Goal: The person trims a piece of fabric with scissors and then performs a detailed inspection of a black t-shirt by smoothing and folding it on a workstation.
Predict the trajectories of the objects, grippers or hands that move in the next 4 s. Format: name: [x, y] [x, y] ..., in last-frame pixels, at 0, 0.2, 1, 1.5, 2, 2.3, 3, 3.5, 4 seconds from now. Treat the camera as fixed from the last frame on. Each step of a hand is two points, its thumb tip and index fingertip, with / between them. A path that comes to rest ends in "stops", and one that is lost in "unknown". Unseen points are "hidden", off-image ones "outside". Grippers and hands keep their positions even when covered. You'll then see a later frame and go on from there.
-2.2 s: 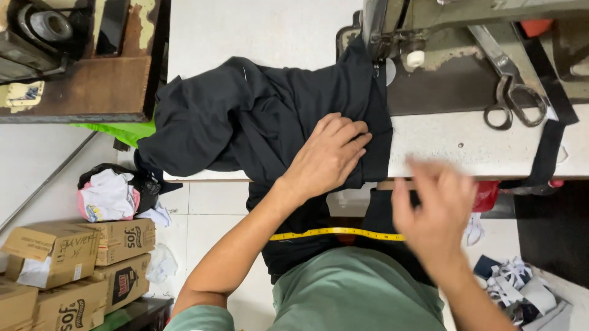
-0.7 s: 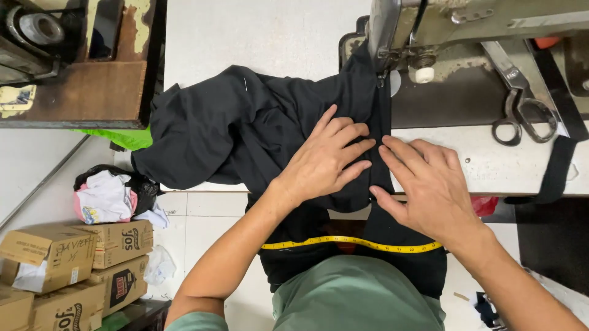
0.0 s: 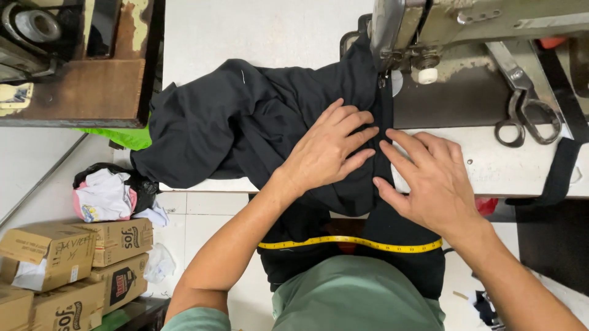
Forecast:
black t-shirt: [271, 124] [270, 123] [272, 101] [269, 102] [288, 150] [286, 152] [286, 148] [281, 137] [281, 128]
left hand: [372, 152]/[378, 127] [370, 150]/[378, 130] [373, 120]/[376, 99] [348, 140]/[347, 136] [387, 222]/[391, 211] [367, 179]/[378, 161] [368, 186]/[376, 173] [371, 173]/[373, 137] [371, 151]/[375, 113]
right hand: [376, 178]/[383, 146] [376, 180]/[381, 145] [378, 150]/[383, 112] [376, 149]/[382, 108] [380, 207]/[377, 217] [387, 231]/[395, 205] [382, 179]/[388, 154] [378, 188]/[379, 161] [375, 180]/[384, 152]

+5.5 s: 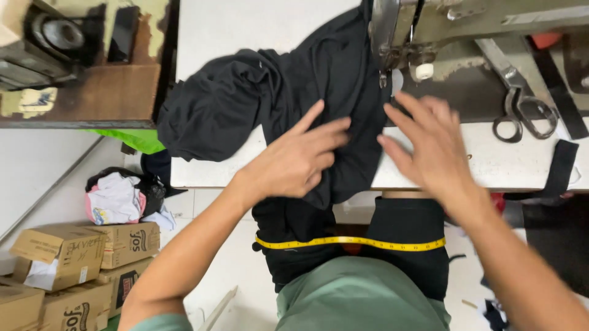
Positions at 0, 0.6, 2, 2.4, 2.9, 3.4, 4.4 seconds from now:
black t-shirt: [290, 101] [295, 150] [287, 130] [286, 117] [287, 119] [287, 130] [289, 130]
left hand: [313, 171]/[328, 164] [377, 170]/[388, 148] [362, 146]/[365, 117] [362, 126]/[364, 97] [327, 180]/[359, 165] [357, 225]/[362, 223] [381, 173]/[371, 123]
right hand: [384, 139]/[388, 108] [381, 211]/[387, 207] [381, 168]/[386, 139] [382, 152]/[387, 121] [382, 135]/[384, 102] [381, 205]/[389, 197] [387, 170]/[391, 135]

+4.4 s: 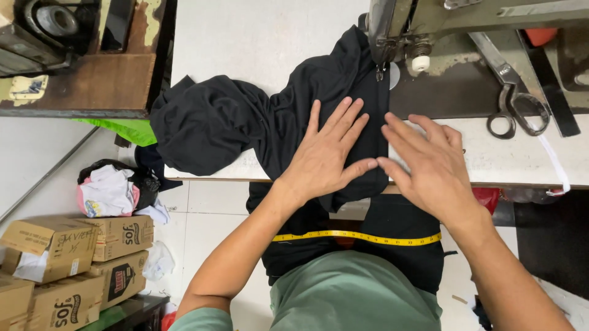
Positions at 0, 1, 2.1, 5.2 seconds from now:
black t-shirt: [285, 120] [286, 107] [285, 88] [255, 61]
left hand: [376, 164]/[367, 114] [378, 174]/[365, 111] [384, 177]/[369, 111] [325, 42]/[300, 12]
right hand: [382, 161]/[387, 127] [381, 166]/[387, 131] [388, 171]/[385, 144] outside

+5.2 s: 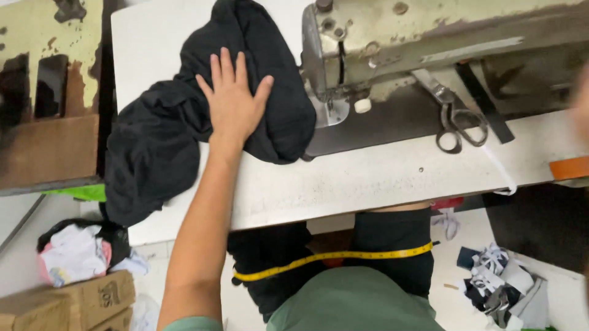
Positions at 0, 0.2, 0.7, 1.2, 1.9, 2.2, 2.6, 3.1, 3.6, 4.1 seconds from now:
black t-shirt: [202, 106] [176, 123] [191, 131] [207, 132] [249, 159] [252, 161] [253, 160] [257, 156] [257, 157] [254, 161]
large metal scissors: [446, 99] [440, 102] [342, 220] [325, 222] [311, 264] [311, 266] [322, 287] [309, 279] [307, 281] [342, 255]
left hand: [268, 77]/[239, 51] [235, 101]/[210, 74] [195, 112]/[164, 94] [222, 130]/[205, 105] [269, 237]/[270, 224] [268, 234]/[267, 230] [260, 232]/[261, 232] [264, 230]/[264, 228] [264, 233]/[262, 232] [242, 261]/[235, 283]
right hand: [558, 104]/[552, 77] [466, 142]/[469, 107] [394, 213]/[367, 214] [365, 238]/[345, 195] [358, 268]/[331, 243] [357, 267]/[327, 252] [376, 282]/[339, 278] [356, 279]/[321, 267] [355, 283]/[326, 266] [387, 273]/[366, 236]

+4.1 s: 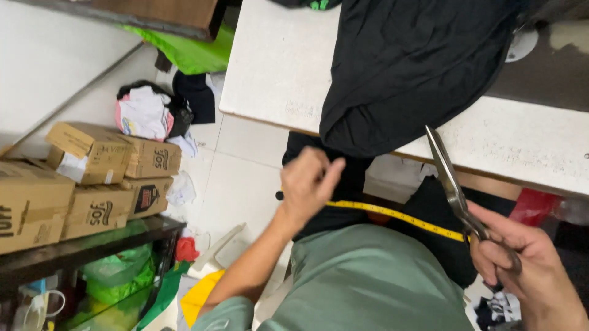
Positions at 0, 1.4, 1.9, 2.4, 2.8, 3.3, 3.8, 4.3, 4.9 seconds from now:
black t-shirt: [414, 60] [413, 64] [417, 55] [433, 64] [426, 77] [432, 75] [437, 77] stops
large metal scissors: [457, 202] [413, 204] [439, 184] [441, 253] [448, 217] [443, 213] [444, 212] [440, 228] [439, 211]
left hand: [342, 163]/[324, 181] [352, 155]/[357, 159] [344, 114]/[325, 129] [439, 107]/[448, 93] [371, 161]/[371, 146] [401, 157]/[402, 145] [398, 159]/[399, 153] [389, 151]/[391, 151] [400, 163]/[401, 154]
right hand: [480, 246]/[467, 203] [449, 246]/[422, 207] [458, 228]/[446, 188] [465, 294]/[443, 251] [486, 256]/[455, 214] [479, 257]/[453, 214] [484, 249]/[443, 218] [487, 263]/[449, 232] [478, 249]/[447, 218]

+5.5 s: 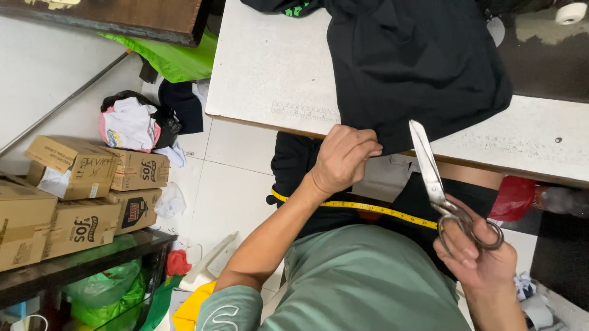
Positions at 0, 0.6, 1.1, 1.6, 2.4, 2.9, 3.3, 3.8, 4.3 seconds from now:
black t-shirt: [413, 66] [413, 62] [415, 59] [414, 53] [304, 51] [257, 97] [190, 162] outside [331, 22]
large metal scissors: [436, 193] [403, 206] [417, 211] [574, 148] outside outside stops
left hand: [372, 141]/[377, 146] [371, 143]/[373, 143] [371, 140]/[374, 140] [386, 148]/[383, 136] outside outside outside outside [462, 125]/[456, 124]
right hand: [477, 225]/[439, 200] [443, 234]/[411, 209] [453, 244]/[424, 209] [553, 181]/[577, 144] [336, 142]/[348, 116] [329, 99]/outside [327, 191]/[352, 182] [458, 63]/[489, 21] [524, 95]/[538, 66]

